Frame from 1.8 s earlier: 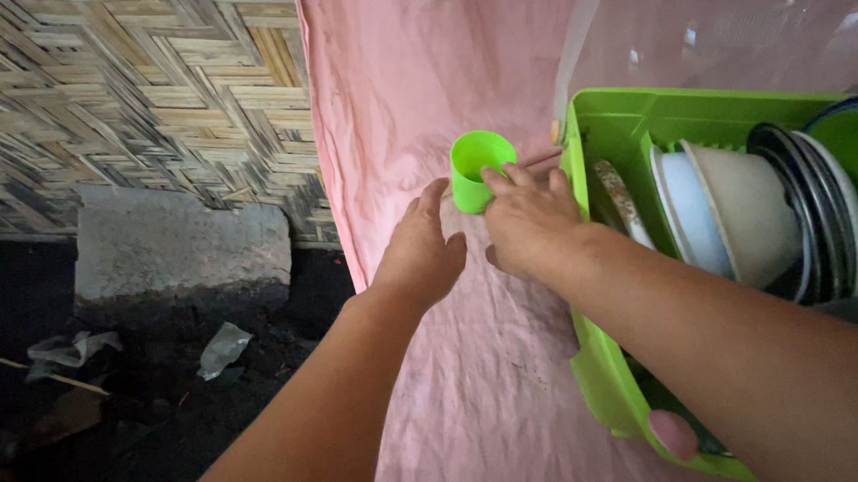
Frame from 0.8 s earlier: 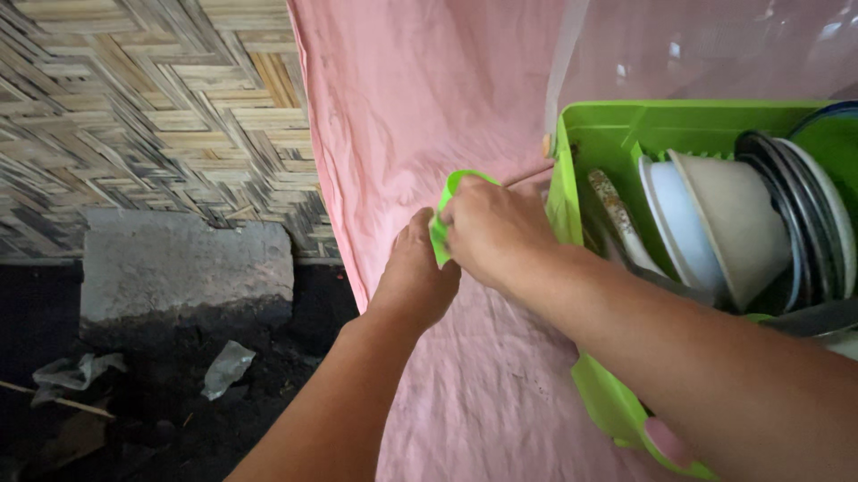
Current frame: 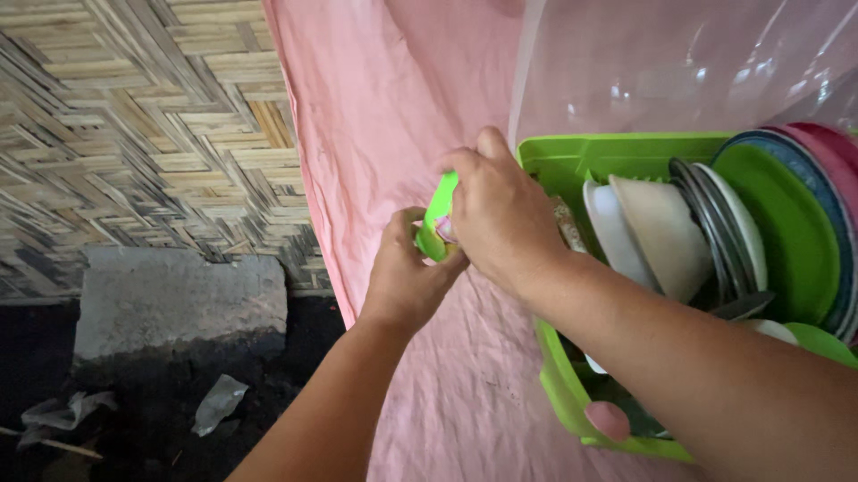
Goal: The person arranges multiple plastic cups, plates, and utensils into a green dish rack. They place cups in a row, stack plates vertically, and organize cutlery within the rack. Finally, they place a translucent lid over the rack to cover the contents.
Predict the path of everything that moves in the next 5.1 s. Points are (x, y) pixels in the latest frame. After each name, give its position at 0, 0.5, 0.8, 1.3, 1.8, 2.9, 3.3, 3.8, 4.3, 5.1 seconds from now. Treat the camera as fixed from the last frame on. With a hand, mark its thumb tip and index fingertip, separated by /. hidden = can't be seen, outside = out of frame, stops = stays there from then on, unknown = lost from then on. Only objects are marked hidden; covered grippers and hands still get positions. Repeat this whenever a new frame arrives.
green plastic cup with cartoon print: (441, 218) (475, 196) (509, 186) (616, 184) (769, 213) outside outside (856, 368) (808, 381) (795, 390)
left hand: (470, 248)/(431, 217) (435, 184)/(440, 200) (479, 157)/(473, 175) (605, 147)/(541, 162) (822, 173)/(702, 167) outside outside/(841, 272) (848, 324)/(815, 297) (785, 331)/(763, 336) (726, 386)/(732, 365)
right hand: (462, 185)/(446, 171) (517, 151)/(484, 128) (581, 145)/(553, 114) (690, 173)/(689, 131) (807, 271)/(848, 180) outside outside (839, 438)/outside (808, 444)/(835, 373) (827, 424)/(825, 361)

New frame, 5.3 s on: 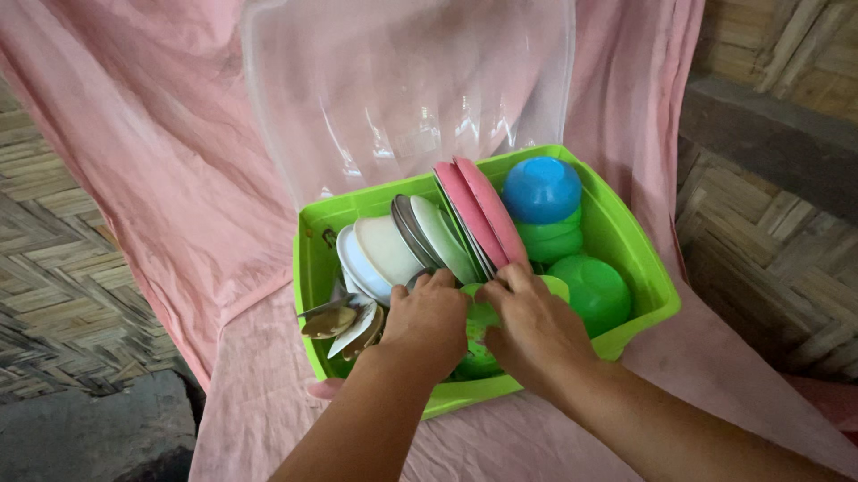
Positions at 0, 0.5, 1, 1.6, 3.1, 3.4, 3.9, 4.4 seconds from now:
left hand: (451, 336)/(462, 316) (359, 302)/(360, 276) (325, 348)/(319, 306) (292, 334)/(289, 300) (252, 365)/(256, 307) (271, 355)/(269, 299) (279, 347)/(290, 294) (276, 369)/(302, 315)
right hand: (489, 336)/(479, 299) (418, 316)/(409, 296) (359, 338)/(343, 316) (290, 345)/(278, 323) (291, 399)/(295, 330) (302, 386)/(306, 343) (291, 377)/(305, 324) (289, 378)/(312, 317)

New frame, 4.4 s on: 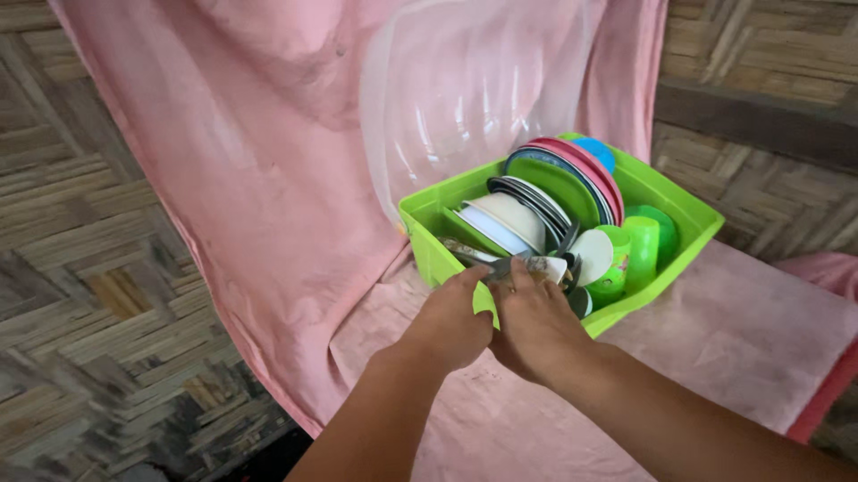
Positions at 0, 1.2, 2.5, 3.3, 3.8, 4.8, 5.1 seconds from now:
left hand: (485, 316)/(483, 267) (488, 305)/(488, 254) (485, 308)/(489, 279) (445, 241)/(439, 191) (411, 198)/(399, 148) (388, 148)/(391, 92) (394, 146)/(388, 93)
right hand: (490, 325)/(490, 268) (495, 324)/(499, 267) (512, 343)/(505, 300) (464, 268)/(462, 209) (412, 207)/(416, 154) (395, 133)/(411, 90) (394, 134)/(406, 96)

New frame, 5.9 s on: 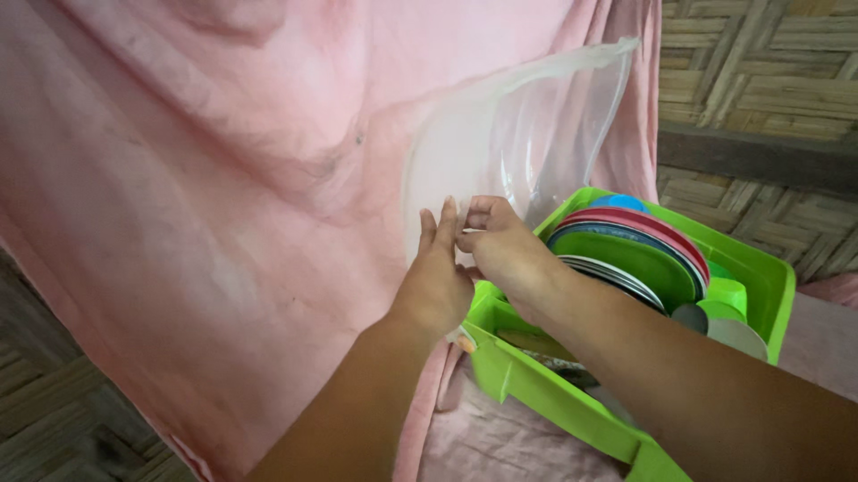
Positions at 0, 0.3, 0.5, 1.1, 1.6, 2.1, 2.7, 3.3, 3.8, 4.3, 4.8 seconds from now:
translucent domed dish rack lid: (516, 158) (519, 146) (525, 148) (551, 155) (571, 164) (601, 189) (619, 191) (628, 193) (633, 201) (642, 208) (643, 211)
left hand: (454, 271)/(449, 191) (464, 285)/(462, 198) (475, 296)/(479, 207) (490, 323)/(515, 245) (509, 292)/(508, 247) (572, 235)/(522, 168) (679, 259)/(638, 160) (690, 254)/(651, 162) (709, 280)/(678, 185) (721, 299)/(706, 205) (609, 321)/(547, 264)
right hand: (455, 230)/(458, 210) (475, 235)/(476, 209) (488, 240)/(487, 217) (549, 219)/(537, 217) (574, 238)/(555, 240) (591, 274)/(566, 280) (630, 292)/(618, 271) (800, 244)/(727, 241) (800, 264)/(750, 276) (821, 288)/(771, 295) (818, 322)/(761, 328)

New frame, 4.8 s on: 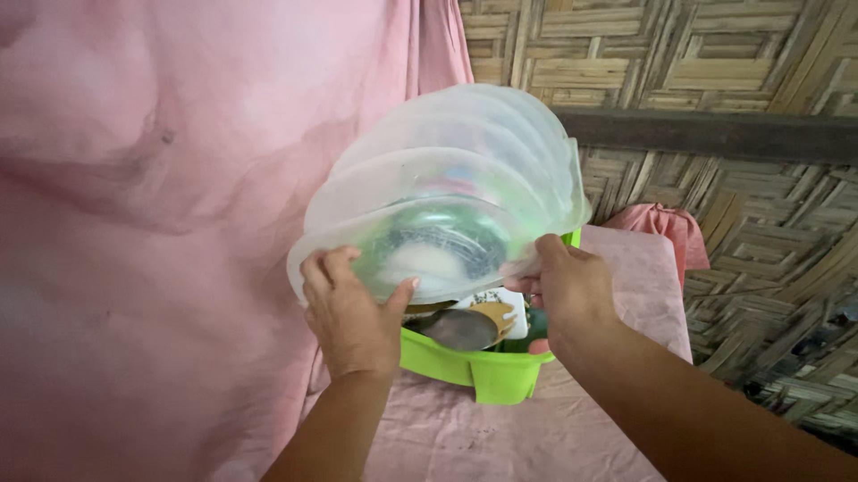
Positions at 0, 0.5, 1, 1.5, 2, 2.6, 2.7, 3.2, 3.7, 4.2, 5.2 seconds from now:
translucent domed dish rack lid: (442, 191) (449, 209) (446, 222) (454, 227) (451, 217) (455, 203) (454, 202) (452, 208) (451, 219) (455, 229) (474, 223)
left hand: (412, 287)/(351, 252) (394, 325)/(393, 321) (441, 369)/(441, 353) (438, 345)/(446, 338) (430, 314)/(443, 319) (441, 326)/(450, 337) (442, 327)/(450, 338) (448, 325)/(453, 334) (433, 333)/(447, 341) (440, 345)/(464, 344) (481, 328)/(493, 321)
right hand: (544, 249)/(520, 263) (538, 270)/(523, 285) (527, 281)/(512, 292) (536, 297)/(519, 313) (530, 278)/(516, 295) (529, 267)/(517, 283) (529, 265)/(518, 283) (526, 276)/(517, 291) (529, 292)/(520, 307) (522, 306)/(510, 325) (523, 307)/(520, 322)

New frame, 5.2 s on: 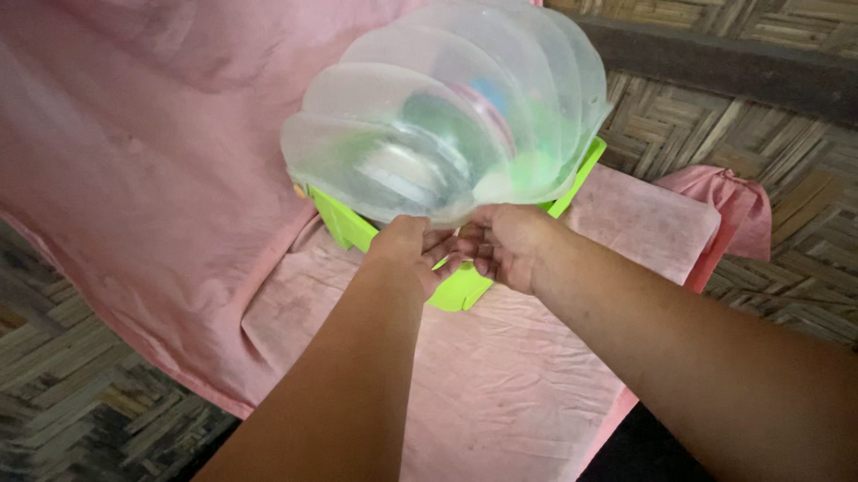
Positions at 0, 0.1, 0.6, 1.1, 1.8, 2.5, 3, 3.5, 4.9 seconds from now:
translucent domed dish rack lid: (449, 114) (449, 117) (443, 117) (432, 117) (432, 118) (456, 125) (463, 125) (468, 124) (491, 124)
left hand: (426, 218)/(443, 218) (427, 215)/(444, 219) (425, 228)/(443, 229) (422, 226)/(439, 227) (424, 226)/(440, 228) (426, 241)/(438, 240) (431, 245)/(446, 243) (420, 241)/(422, 235) (441, 246)/(436, 247)
right hand: (475, 213)/(465, 225) (472, 220)/(462, 229) (475, 225)/(465, 231) (473, 224)/(465, 226) (483, 217)/(482, 212) (506, 221)/(500, 222) (505, 223)/(497, 226) (502, 219)/(496, 227) (499, 234)/(491, 239)

